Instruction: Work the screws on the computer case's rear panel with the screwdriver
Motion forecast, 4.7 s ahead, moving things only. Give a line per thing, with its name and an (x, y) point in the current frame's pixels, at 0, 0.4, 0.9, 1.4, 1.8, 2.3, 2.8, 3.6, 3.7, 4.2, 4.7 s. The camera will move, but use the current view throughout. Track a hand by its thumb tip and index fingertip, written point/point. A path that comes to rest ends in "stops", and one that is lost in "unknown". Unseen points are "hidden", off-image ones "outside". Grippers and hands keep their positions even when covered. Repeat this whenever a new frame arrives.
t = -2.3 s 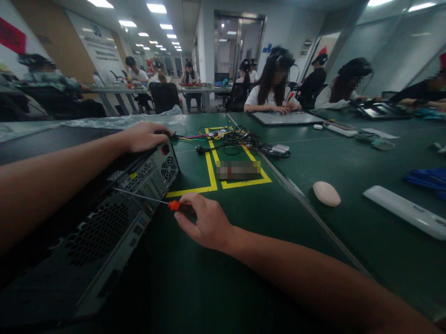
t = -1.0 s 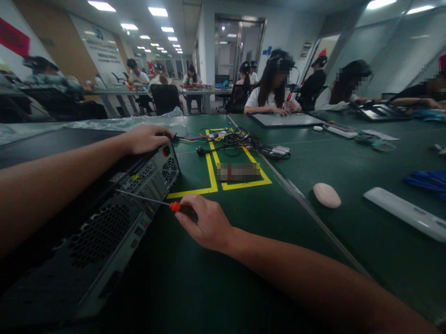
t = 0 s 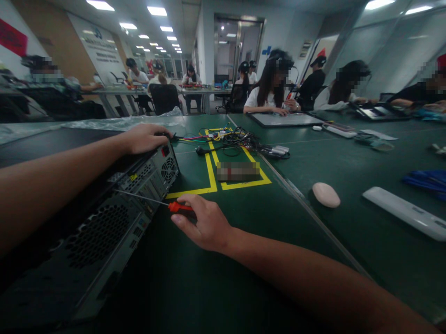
right hand: (172, 216)/(174, 201) (175, 216)/(175, 204) (174, 215)/(174, 204) (173, 216)/(175, 205) (173, 215)/(174, 205) (178, 214)/(176, 205) (175, 216)/(176, 206) (180, 213)/(180, 206) (180, 212)/(180, 206) (177, 215)/(179, 206) (174, 213)/(175, 203)

